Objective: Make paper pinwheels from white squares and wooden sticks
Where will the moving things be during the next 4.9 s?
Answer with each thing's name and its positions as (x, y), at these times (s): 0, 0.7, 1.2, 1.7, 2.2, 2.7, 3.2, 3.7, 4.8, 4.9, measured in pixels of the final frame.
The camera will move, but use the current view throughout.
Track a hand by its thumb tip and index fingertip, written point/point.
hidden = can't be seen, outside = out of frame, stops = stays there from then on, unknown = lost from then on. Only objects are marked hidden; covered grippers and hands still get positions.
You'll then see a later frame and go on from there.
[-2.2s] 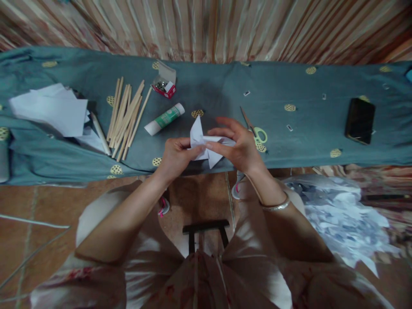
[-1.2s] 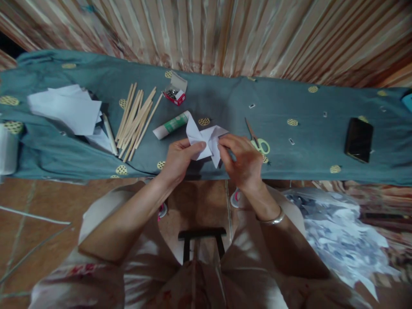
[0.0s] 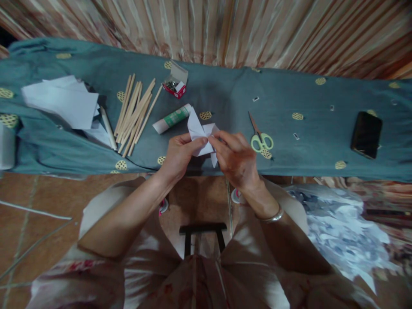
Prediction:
white paper pinwheel: (204, 138) (205, 135) (212, 141) (211, 143) (211, 145) (207, 138) (203, 133) (193, 126) (168, 111) (161, 109)
left hand: (208, 139)/(209, 135) (206, 136)/(204, 134) (214, 142)/(212, 145) (211, 146)/(210, 148) (211, 148)/(210, 147) (208, 141)/(207, 140) (202, 135)/(202, 137) (193, 130)/(194, 130) (168, 114)/(170, 114) (160, 111)/(162, 111)
right hand: (218, 147)/(204, 141) (218, 146)/(219, 124) (213, 141)/(220, 127) (211, 142)/(219, 129) (210, 145)/(218, 131) (207, 138)/(218, 126) (202, 130)/(211, 121) (192, 127)/(201, 118) (210, 113)/(209, 114) (206, 112)/(205, 112)

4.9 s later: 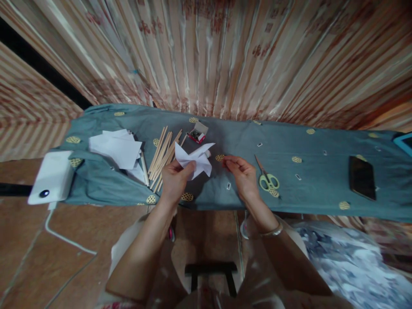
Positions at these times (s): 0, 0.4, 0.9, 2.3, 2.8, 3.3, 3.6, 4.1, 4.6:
white paper pinwheel: (195, 160) (170, 151) (169, 152) (203, 160) (218, 161) (219, 161) (219, 161) (225, 161) (235, 168)
left hand: (195, 163)/(194, 160) (174, 155)/(171, 156) (175, 157)/(170, 157) (205, 164)/(201, 163) (221, 164)/(217, 161) (222, 164)/(217, 161) (221, 165)/(218, 162) (226, 163)/(224, 161) (239, 172)/(236, 170)
right hand: (226, 161)/(224, 160) (205, 140)/(200, 140) (197, 135)/(195, 134) (227, 182)/(223, 182) (227, 178)/(225, 180) (228, 179)/(225, 182) (227, 183)/(227, 184) (244, 173)/(242, 175) (241, 173)/(240, 174)

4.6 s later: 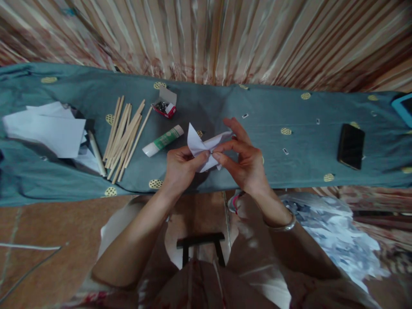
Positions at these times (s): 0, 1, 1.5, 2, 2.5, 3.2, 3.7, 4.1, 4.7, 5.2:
right hand: (214, 154)/(214, 155) (212, 156)/(214, 156) (213, 155)/(214, 155) (212, 155)/(225, 125) (212, 152)/(223, 128) stops

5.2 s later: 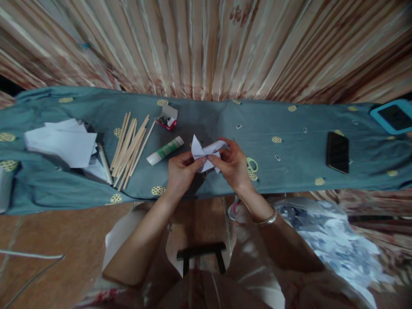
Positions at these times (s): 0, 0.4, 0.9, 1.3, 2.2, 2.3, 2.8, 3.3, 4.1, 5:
white paper pinwheel: (207, 154) (205, 155) (204, 156) (201, 158) (198, 159) (198, 159) (197, 161) (201, 161) (202, 160) (210, 163)
wooden stick: (140, 153) (140, 153) (140, 153) (140, 153) (140, 153) (140, 153) (140, 153) (140, 153) (142, 147) (182, 177)
left hand: (208, 158)/(206, 154) (208, 159)/(205, 155) (208, 160)/(205, 158) (205, 161)/(202, 159) (202, 161)/(198, 160) (202, 162)/(198, 161) (200, 165)/(198, 163) (182, 154)/(187, 163) (146, 148)/(146, 142) (187, 172)/(187, 171)
right hand: (207, 156)/(218, 140) (206, 157)/(216, 143) (205, 159)/(212, 148) (202, 160)/(208, 152) (199, 161)/(204, 155) (200, 161)/(205, 155) (199, 162)/(203, 156) (203, 159)/(208, 153) (204, 161)/(208, 153) (213, 164)/(217, 155)

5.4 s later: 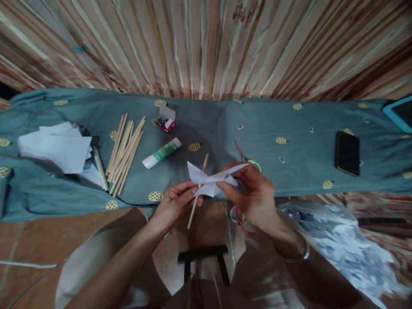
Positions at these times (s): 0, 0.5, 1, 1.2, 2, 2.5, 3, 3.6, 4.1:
white paper pinwheel: (212, 179) (220, 184) (223, 183) (224, 186) (229, 190) (230, 191) (223, 171) (202, 186) (202, 186)
wooden stick: (198, 191) (208, 192) (211, 193) (211, 193) (213, 195) (213, 196) (208, 204) (201, 228) (203, 229)
left hand: (202, 189)/(203, 187) (209, 197)/(207, 194) (210, 199)/(210, 194) (210, 198)/(212, 194) (208, 201)/(212, 196) (209, 200)/(212, 196) (215, 200)/(213, 196) (206, 218)/(202, 213) (207, 217)/(203, 212)
right hand: (219, 185)/(223, 175) (237, 189)/(234, 179) (239, 188)/(236, 177) (238, 193)/(235, 179) (245, 199)/(237, 185) (242, 198)/(236, 186) (226, 172)/(230, 164) (204, 186)/(203, 179) (205, 186)/(204, 179)

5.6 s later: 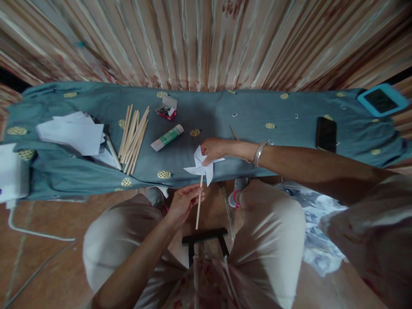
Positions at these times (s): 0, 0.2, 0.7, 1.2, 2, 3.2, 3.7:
white paper pinwheel: (203, 165) (203, 165) (203, 164) (203, 166) (218, 130) (226, 133) (234, 133)
wooden stick: (200, 197) (206, 196) (215, 194) (213, 198) (219, 163) (222, 164) (224, 163)
metal thumbtack: hidden hidden hidden hidden (219, 130) (228, 133) (235, 133)
left hand: (206, 190)/(202, 186) (209, 189)/(206, 186) (215, 187)/(210, 183) (215, 191)/(210, 186) (223, 157)/(218, 155) (228, 159)/(223, 157) (231, 162)/(226, 161)
right hand: (205, 166)/(204, 161) (205, 165)/(203, 160) (204, 165)/(203, 161) (202, 167)/(203, 162) (228, 141)/(230, 146) (237, 132)/(235, 127) (236, 132)/(236, 130)

